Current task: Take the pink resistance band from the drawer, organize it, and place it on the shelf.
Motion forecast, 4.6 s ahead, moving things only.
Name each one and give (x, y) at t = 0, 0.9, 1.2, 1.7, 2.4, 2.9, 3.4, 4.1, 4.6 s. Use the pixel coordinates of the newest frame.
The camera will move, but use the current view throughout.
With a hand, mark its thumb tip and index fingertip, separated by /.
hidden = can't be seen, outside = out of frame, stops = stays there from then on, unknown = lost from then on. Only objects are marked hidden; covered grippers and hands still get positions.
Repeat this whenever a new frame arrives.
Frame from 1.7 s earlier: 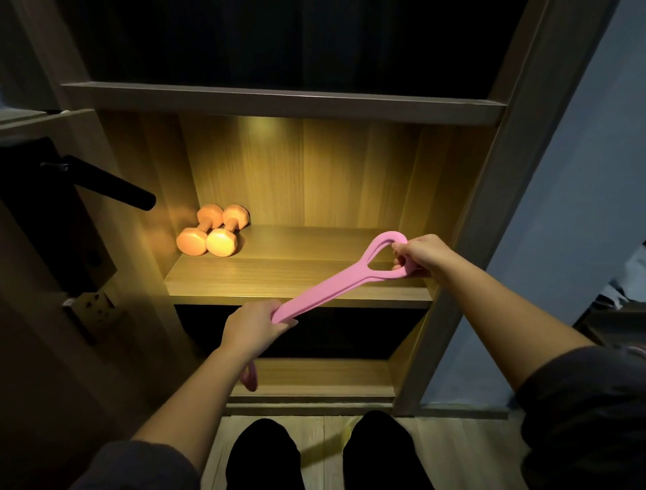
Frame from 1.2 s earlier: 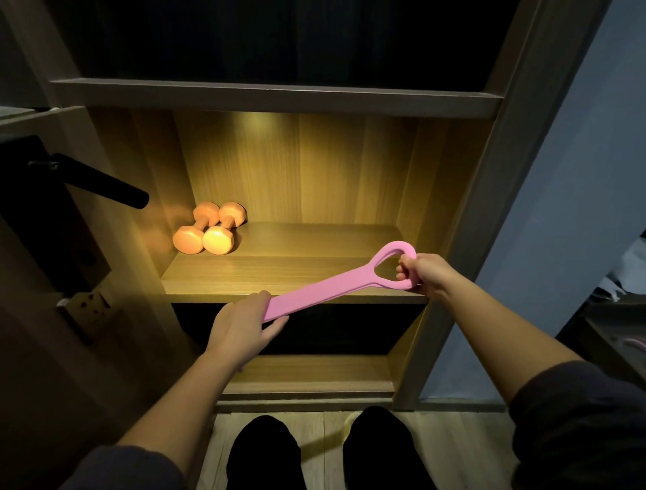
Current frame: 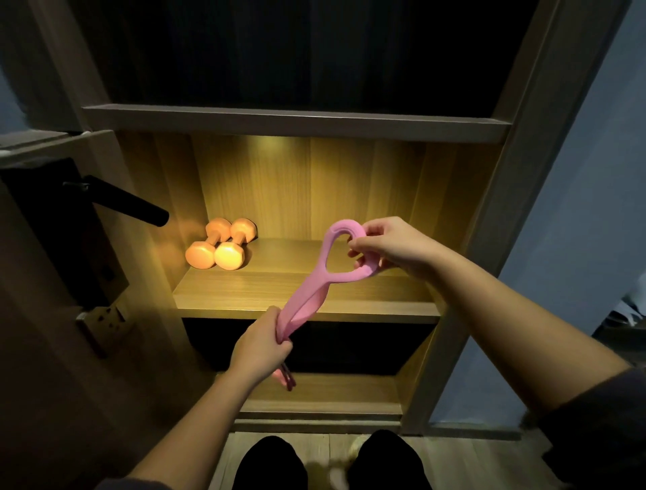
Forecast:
flat pink resistance band with heart-shaped handles: (305, 301) (329, 322) (333, 294) (327, 326) (340, 277) (337, 303) (356, 304) (339, 320) (329, 353)
left hand: (290, 341)/(286, 323) (357, 287)/(337, 275) (353, 284)/(332, 277) (358, 289)/(338, 282) (317, 333)/(317, 321) (294, 350)/(283, 347) (261, 341)/(260, 338) (241, 328)/(243, 332) (264, 320)/(267, 329)
right hand: (349, 244)/(347, 244) (346, 240)/(348, 245) (346, 243)/(346, 244) (342, 243)/(345, 249) (390, 196)/(391, 201) (417, 235)/(418, 242) (444, 257)/(444, 265) (433, 297)/(430, 304) (399, 315)/(399, 321)

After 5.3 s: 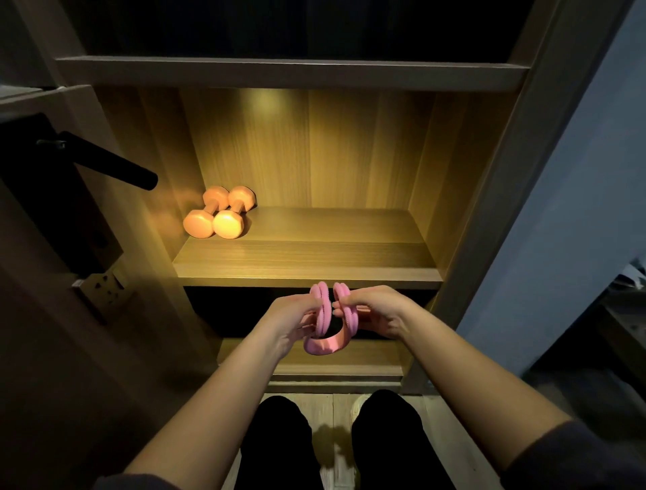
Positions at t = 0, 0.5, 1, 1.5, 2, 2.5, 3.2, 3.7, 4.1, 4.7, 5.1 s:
flat pink resistance band with heart-shaped handles: (330, 325) (327, 317) (328, 318) (329, 322) (320, 338) (322, 349) (322, 342) (312, 321) (304, 268) (273, 230) (264, 218)
left hand: (322, 303)/(325, 304) (327, 306)/(330, 307) (327, 309)/(327, 309) (321, 314)/(324, 315) (327, 325)/(321, 299) (325, 318)/(314, 294) (318, 297)/(318, 279) (302, 269)/(303, 256) (321, 294)/(304, 268) (275, 260)/(265, 241) (261, 238)/(251, 228)
right hand: (339, 305)/(334, 303) (334, 309)/(330, 304) (330, 311)/(328, 302) (336, 314)/(336, 305) (338, 317)/(328, 310) (333, 325)/(327, 303) (332, 301)/(328, 287) (323, 279)/(320, 274) (318, 232)/(317, 233) (281, 209)/(281, 211) (276, 203)/(279, 205)

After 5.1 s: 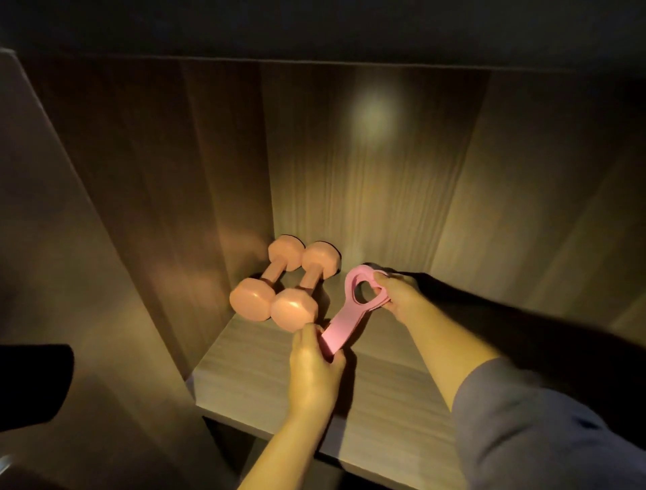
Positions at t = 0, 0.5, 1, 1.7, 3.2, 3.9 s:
flat pink resistance band with heart-shaped handles: (352, 309) (341, 298) (345, 301) (343, 299) (344, 306) (344, 306)
left hand: (342, 349)/(329, 329) (338, 331)/(316, 319) (337, 332)/(320, 325) (333, 335)/(316, 334) outside outside/(554, 365)
right hand: (371, 279)/(375, 279) (362, 266)/(368, 273) (372, 285)/(372, 280) (367, 290)/(371, 280) outside/(552, 474) outside

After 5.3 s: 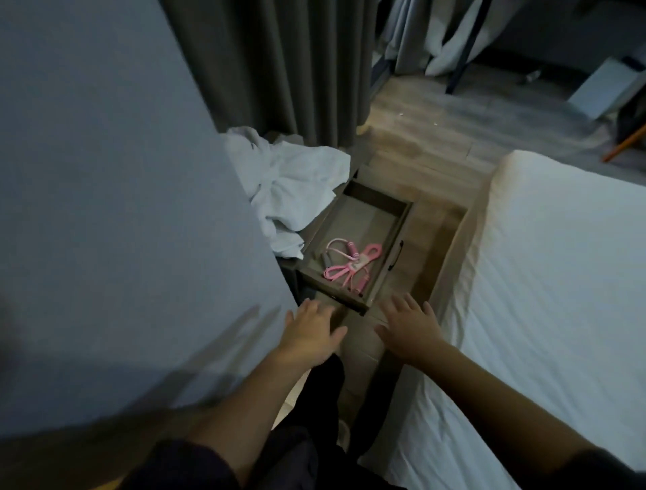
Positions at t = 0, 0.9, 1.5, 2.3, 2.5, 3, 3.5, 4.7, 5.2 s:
bundled pink loop band with label: (355, 267) (355, 267) (355, 263) (350, 273) (351, 271) (363, 262) (408, 251) (369, 232) (344, 220)
pink figure-eight tube band with foam grips: (333, 259) (334, 244) (335, 250) (328, 256) (332, 251) (342, 234) (353, 239) (327, 272) (323, 279)
wooden nightstand drawer: (356, 245) (356, 245) (356, 245) (356, 245) (356, 245) (356, 245) (356, 245) (344, 233) (336, 224)
left hand: (343, 324)/(331, 305) (341, 255)/(329, 250) (342, 249)/(338, 254) (326, 253)/(320, 267) (331, 252)/(329, 265) (340, 227)/(337, 235) (352, 234)/(350, 242) (317, 269)/(318, 275) (311, 279)/(316, 288)
right hand: (372, 324)/(376, 299) (362, 253)/(358, 235) (361, 263)/(357, 239) (364, 263)/(356, 249) (364, 261)/(354, 250) (376, 248)/(376, 243) (406, 256)/(404, 256) (358, 239)/(358, 238) (331, 228)/(333, 226)

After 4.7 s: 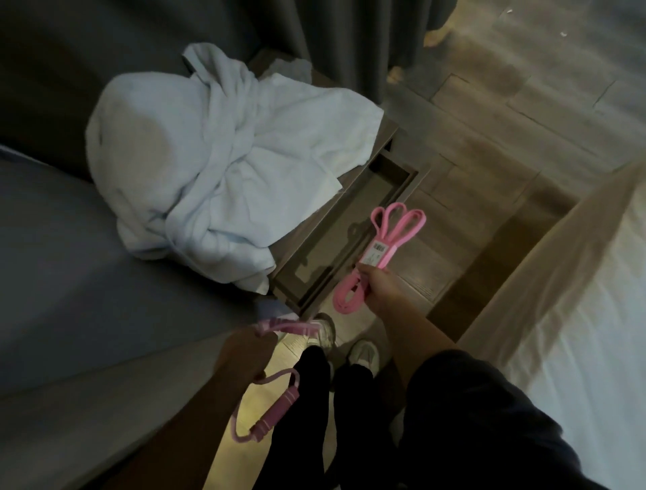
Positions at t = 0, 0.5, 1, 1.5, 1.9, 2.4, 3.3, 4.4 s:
bundled pink loop band with label: (376, 256) (341, 230) (335, 232) (332, 248) (304, 362) outside outside outside
pink figure-eight tube band with foam grips: (266, 368) (265, 372) (262, 392) (245, 412) outside outside outside outside
wooden nightstand drawer: (348, 234) (337, 220) (332, 217) (336, 219) (336, 219) (336, 219) (336, 219) hidden
left hand: (269, 331)/(266, 348) (260, 342)/(262, 360) (256, 360)/(258, 377) (238, 369)/(245, 387) (199, 440)/(202, 458) outside outside outside
right hand: (354, 271)/(358, 264) (318, 244)/(322, 239) (310, 241)/(315, 237) (305, 260)/(302, 262) (275, 380)/(268, 352) outside outside outside

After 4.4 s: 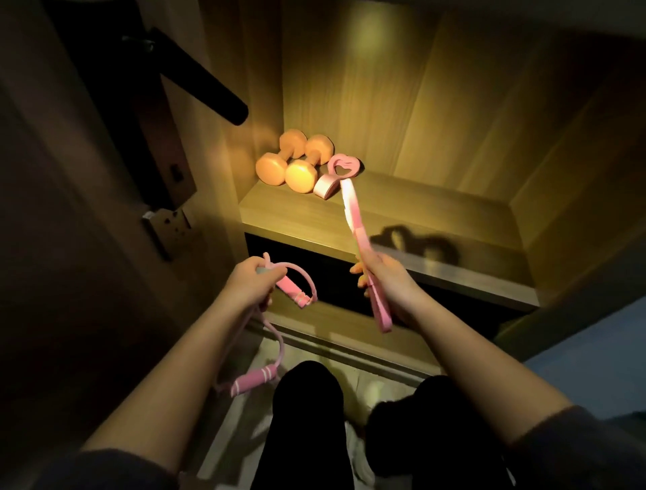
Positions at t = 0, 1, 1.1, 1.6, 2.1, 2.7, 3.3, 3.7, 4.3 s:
bundled pink loop band with label: (365, 253) (297, 209) (292, 205) (291, 206) (286, 206) (288, 207) stops
pink figure-eight tube band with foam grips: (262, 306) (256, 278) (254, 277) (251, 272) (250, 272) (253, 273) (267, 265) (311, 277) (332, 280)
left hand: (281, 270)/(278, 276) (265, 258)/(261, 262) (265, 257)/(259, 263) (262, 257)/(257, 261) (262, 259)/(257, 264) (264, 257)/(258, 264) (286, 245)/(282, 250) (333, 259)/(337, 258) (287, 314)/(279, 305)
right hand: (361, 248)/(354, 263) (294, 221)/(301, 203) (288, 216)/(296, 198) (313, 221)/(315, 199) (306, 218)/(309, 200) (309, 222)/(313, 202) (324, 245)/(323, 221) (335, 261)/(333, 267) (406, 245)/(405, 254)

